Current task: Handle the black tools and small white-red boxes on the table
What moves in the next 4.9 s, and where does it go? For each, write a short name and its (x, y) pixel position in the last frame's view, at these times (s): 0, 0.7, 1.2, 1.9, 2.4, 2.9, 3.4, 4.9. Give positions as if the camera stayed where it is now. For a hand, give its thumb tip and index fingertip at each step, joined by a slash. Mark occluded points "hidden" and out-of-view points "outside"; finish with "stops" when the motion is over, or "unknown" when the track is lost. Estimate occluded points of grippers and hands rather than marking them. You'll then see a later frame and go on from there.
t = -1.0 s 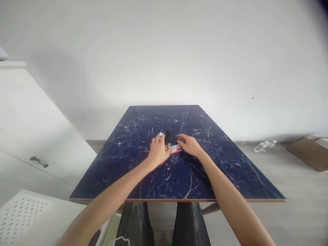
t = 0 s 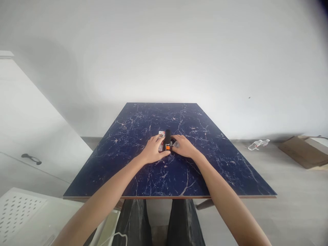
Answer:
black stapler with orange end: (168, 140) (164, 138) stops
small white-red staple box: (161, 147) (156, 139) (153, 134) (150, 135) stops
left hand: (167, 150)/(166, 137) (153, 139)/(157, 134) (153, 141)/(156, 134) (149, 139)/(153, 134) (154, 138)/(158, 133) stops
right hand: (173, 147)/(170, 138) (170, 142)/(171, 140) (175, 145)/(174, 144) (181, 135)/(179, 135) (182, 137)/(179, 136) (177, 139)/(174, 140) stops

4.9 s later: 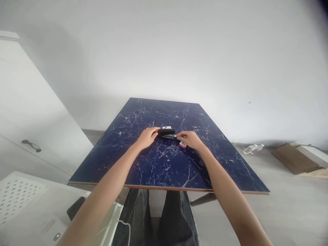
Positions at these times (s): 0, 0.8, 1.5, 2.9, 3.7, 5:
left hand: (157, 133)/(161, 128) (157, 135)/(161, 128) (170, 140)/(172, 137) (153, 132)/(158, 129) stops
right hand: (179, 138)/(178, 137) (178, 137)/(176, 135) (172, 141)/(170, 139) (179, 138)/(176, 137) stops

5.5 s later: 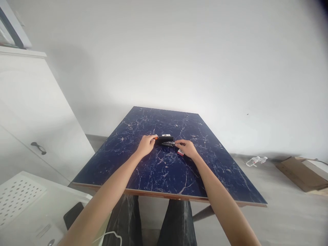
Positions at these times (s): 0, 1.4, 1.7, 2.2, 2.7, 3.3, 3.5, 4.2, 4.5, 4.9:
black stapler with orange end: (165, 140) (170, 144) stops
small white-red staple box: (180, 152) (182, 150) (176, 136) hidden hidden hidden hidden hidden hidden hidden
small white-red staple box: hidden (154, 138) (160, 144) (160, 143) (161, 143) (164, 146) (164, 147) (164, 148) stops
left hand: (153, 139)/(158, 136) (154, 144)/(155, 140) (157, 144)/(159, 142) (161, 149)/(161, 140) (163, 148)/(160, 140) (165, 154)/(163, 138) (165, 154)/(164, 138) (165, 156)/(164, 140) (163, 143)/(163, 135) (162, 139)/(163, 143)
right hand: (177, 145)/(175, 143) (182, 153)/(183, 146) (177, 140)/(177, 132) (173, 139)/(172, 133) (171, 139)/(173, 134) (168, 141)/(171, 136) (168, 140)/(171, 137) (168, 140)/(170, 141) (169, 139)/(170, 144) (170, 139)/(171, 147)

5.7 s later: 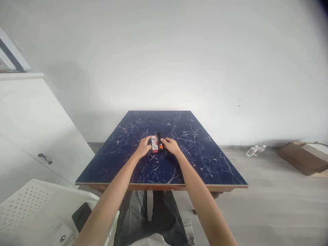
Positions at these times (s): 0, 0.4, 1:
left hand: (149, 147)/(152, 137) (149, 147)/(154, 139) (155, 154)/(153, 139)

